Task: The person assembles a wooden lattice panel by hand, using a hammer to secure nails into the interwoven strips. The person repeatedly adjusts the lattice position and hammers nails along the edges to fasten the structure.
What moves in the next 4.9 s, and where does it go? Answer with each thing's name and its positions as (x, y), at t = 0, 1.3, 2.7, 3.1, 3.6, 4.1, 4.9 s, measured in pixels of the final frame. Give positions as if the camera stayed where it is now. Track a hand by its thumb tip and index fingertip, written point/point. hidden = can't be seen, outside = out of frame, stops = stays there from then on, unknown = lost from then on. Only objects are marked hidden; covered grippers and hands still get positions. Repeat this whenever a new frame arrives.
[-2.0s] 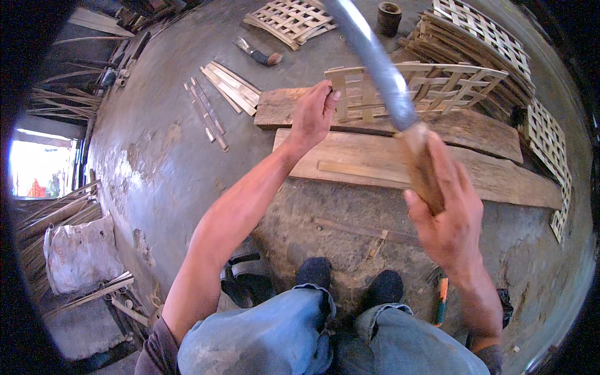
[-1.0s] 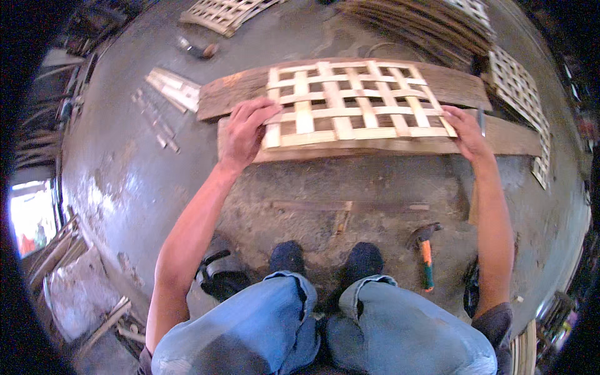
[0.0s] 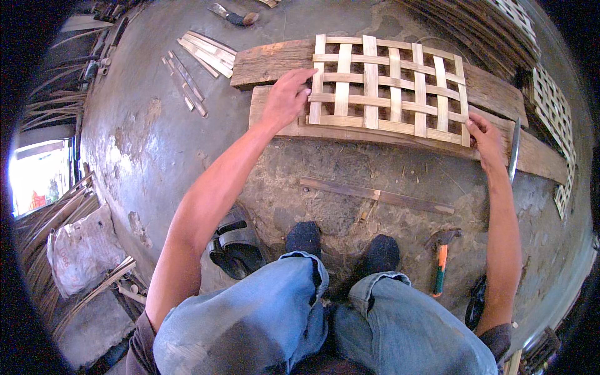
left hand: (306, 91)/(313, 74) (291, 128)/(291, 115) (294, 125)/(294, 115) (294, 125)/(293, 114) (293, 125)/(293, 113) (294, 124)/(293, 115) (284, 131)/(284, 117)
right hand: (467, 122)/(465, 116) (467, 153)/(471, 139) (471, 154)/(473, 143) (470, 156)/(474, 143) (471, 156)/(473, 143) (472, 156)/(475, 144) (474, 165)/(478, 151)

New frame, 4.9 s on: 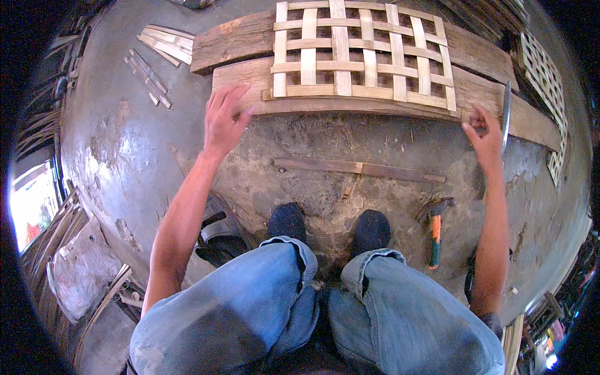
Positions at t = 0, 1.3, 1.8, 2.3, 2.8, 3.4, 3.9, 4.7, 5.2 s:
dark bamboo strip: (361, 168) (369, 79) (360, 164) (360, 161) (360, 161) (360, 161) (360, 161) (359, 161) (361, 168)
left hand: (250, 111)/(247, 96) (253, 95)/(251, 78) (264, 164)/(263, 151) (262, 102)/(261, 86) (262, 102)/(259, 89) (261, 103)/(258, 88) (262, 103)/(259, 86) (280, 177)/(279, 165) (280, 166)/(281, 159)
right hand: (462, 130)/(466, 115) (471, 114)/(473, 99) (445, 162)/(448, 149) (460, 120)/(461, 109) (457, 118)/(459, 106) (458, 119)/(461, 101) (461, 118)/(463, 101) (444, 163)/(444, 151) (440, 173)/(441, 161)

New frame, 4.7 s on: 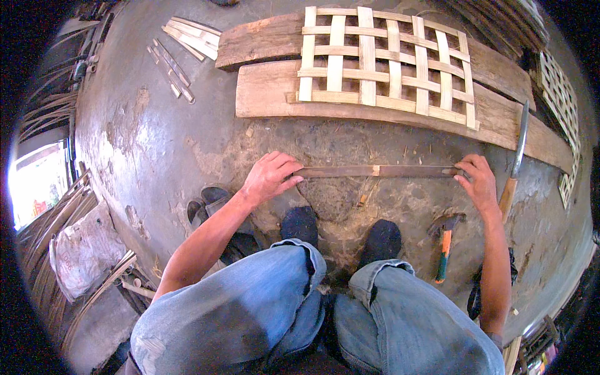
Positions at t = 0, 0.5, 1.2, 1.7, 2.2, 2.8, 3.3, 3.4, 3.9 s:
dark bamboo strip: (378, 171) (379, 177) (388, 97) stops
left hand: (299, 179)/(299, 168) (301, 169)/(302, 162) (290, 100)/(290, 82) (291, 103)/(290, 87) (288, 103)/(288, 87) (291, 104)/(289, 89) (290, 105)/(288, 88) (289, 105)/(287, 88) (282, 100)/(284, 85)
right hand: (459, 179)/(461, 167) (455, 189)/(457, 178) (480, 129)/(483, 116) (480, 132)/(481, 116) stops

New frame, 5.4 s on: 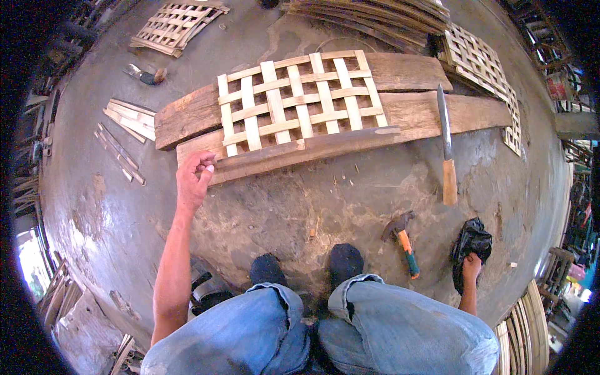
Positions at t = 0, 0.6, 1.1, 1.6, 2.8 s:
left hand: (207, 168)/(209, 156) (210, 169)/(212, 156) (211, 167)/(213, 155) (215, 165)/(216, 154) (236, 168)/(229, 156)
right hand: (465, 258)/(467, 257) (471, 255)/(473, 255) (474, 257)/(477, 255) (464, 198)/(465, 183) (247, 157)/(246, 151)

